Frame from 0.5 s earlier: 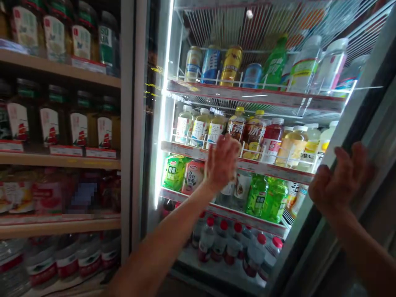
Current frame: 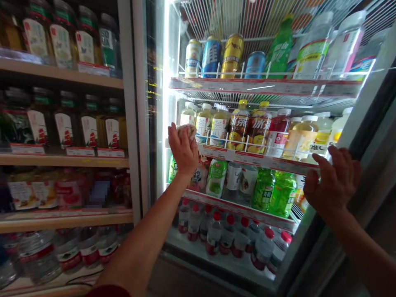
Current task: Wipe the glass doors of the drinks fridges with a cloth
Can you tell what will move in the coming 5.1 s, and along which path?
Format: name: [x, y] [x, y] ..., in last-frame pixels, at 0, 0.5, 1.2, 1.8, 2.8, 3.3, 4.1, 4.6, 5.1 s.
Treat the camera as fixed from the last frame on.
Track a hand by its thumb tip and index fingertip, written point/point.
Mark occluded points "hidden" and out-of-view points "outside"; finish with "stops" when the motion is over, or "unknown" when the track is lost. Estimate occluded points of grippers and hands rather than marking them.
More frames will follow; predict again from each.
crumpled off-white cloth: [187, 136] [199, 146] [193, 152] [189, 158] [224, 173] [203, 139] [231, 164] [192, 168] [164, 172]
left hand: [203, 144]/[199, 127] [204, 154]/[201, 137] [200, 160]/[200, 145] [195, 167]/[192, 153] [218, 176]/[228, 167] [209, 147]/[209, 130] [229, 173]/[242, 162] [197, 176]/[199, 163] [176, 177]/[168, 164]
right hand: [309, 172]/[315, 153] [308, 173]/[315, 154] [304, 174]/[313, 156] [303, 174]/[313, 157] [304, 175]/[312, 159] [305, 176]/[314, 159] [307, 177]/[312, 159] [284, 184]/[287, 169] [285, 184]/[288, 170]

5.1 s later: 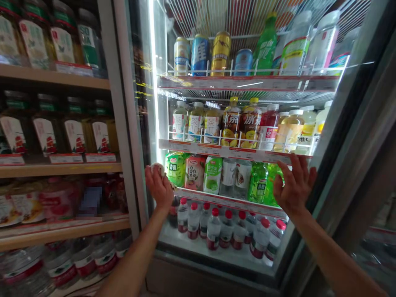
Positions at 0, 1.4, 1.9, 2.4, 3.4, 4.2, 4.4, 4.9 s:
crumpled off-white cloth: [160, 173] [223, 146] [252, 125] [222, 90] [143, 92] [178, 84] [234, 109] [223, 128]
left hand: [172, 178]/[163, 166] [218, 152]/[226, 138] [242, 134]/[257, 121] [224, 100]/[230, 82] [160, 91]/[155, 72] [195, 90]/[191, 71] [222, 115]/[232, 99] [216, 137]/[229, 124]
right hand: [277, 175]/[278, 162] [277, 172]/[278, 160] [290, 143]/[298, 123] [276, 112]/[283, 90] [276, 116]/[282, 94] [279, 117]/[283, 97] stops

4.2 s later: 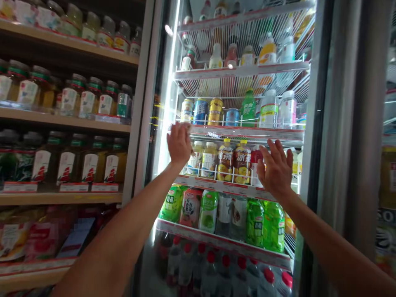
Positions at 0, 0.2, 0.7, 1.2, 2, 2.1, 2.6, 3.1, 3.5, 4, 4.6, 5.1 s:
crumpled off-white cloth: [183, 134] [225, 153] [216, 167] [179, 158] [175, 179] [164, 178] [185, 199] [191, 222] [188, 232] [182, 208] [217, 178] [201, 168]
left hand: [194, 138]/[193, 126] [215, 156]/[222, 145] [211, 174]/[220, 164] [186, 166]/[184, 154] [181, 187]/[181, 174] [173, 185]/[169, 172] [185, 206]/[187, 193] [184, 228]/[192, 218] [183, 238]/[191, 226] [184, 216]/[188, 204] [218, 186]/[213, 169] [192, 193]/[188, 177]
right hand: [260, 161]/[260, 146] [260, 161]/[260, 146] [261, 161]/[260, 147] [261, 162]/[260, 147] [261, 161]/[259, 148] [260, 161]/[259, 147] [261, 161]/[258, 147] [242, 195]/[236, 181] [243, 195]/[237, 180] [244, 195]/[237, 181] [243, 198]/[237, 183] [192, 181]/[194, 171]

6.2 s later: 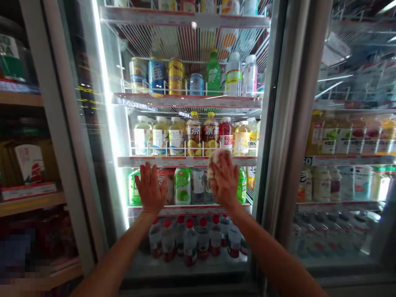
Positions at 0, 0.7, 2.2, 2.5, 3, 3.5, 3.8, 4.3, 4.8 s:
crumpled off-white cloth: [218, 164] hidden [206, 248] [187, 244] [162, 228] [125, 224] [110, 219] [140, 209] [182, 206]
left hand: [167, 181]/[156, 165] [168, 186]/[160, 170] [174, 253]/[173, 232] [159, 250]/[156, 231] [132, 248]/[126, 230] [97, 262]/[90, 243] [84, 263]/[75, 245] [107, 241]/[99, 223] [144, 221]/[140, 203]

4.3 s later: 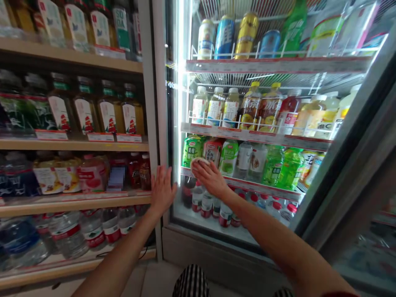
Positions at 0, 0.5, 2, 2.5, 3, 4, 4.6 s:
crumpled off-white cloth: [199, 166] [237, 171] hidden [272, 153] [328, 152] [304, 141] [303, 126]
left hand: [175, 182]/[171, 168] [202, 175]/[200, 161] [232, 173]/[227, 156] [232, 172]/[228, 156] [231, 172]/[229, 156] [240, 160]/[240, 143] [247, 137]/[244, 118]
right hand: [202, 178]/[192, 170] [240, 177]/[230, 168] unknown

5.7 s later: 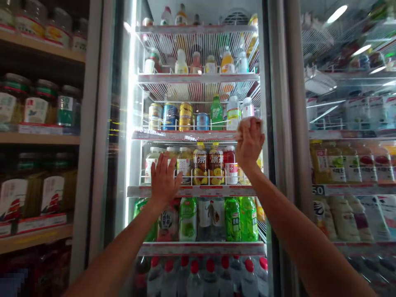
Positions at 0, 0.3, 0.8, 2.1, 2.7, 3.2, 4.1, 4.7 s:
crumpled off-white cloth: [249, 128] [241, 123] [234, 112] [192, 132] [156, 133] [177, 147] [196, 161] [152, 156]
left hand: [181, 172]/[176, 157] [177, 163]/[172, 148] [169, 157]/[165, 143] [197, 141]/[198, 130] [171, 143]/[167, 130] [177, 155]/[178, 142] [186, 168]/[193, 156] [165, 164]/[162, 149]
right hand: [238, 142]/[238, 125] [227, 137]/[225, 121] [224, 127]/[223, 109] [244, 140]/[246, 124] [242, 142]/[245, 128] [240, 144]/[243, 130] [239, 148]/[242, 133] [238, 150]/[242, 135]

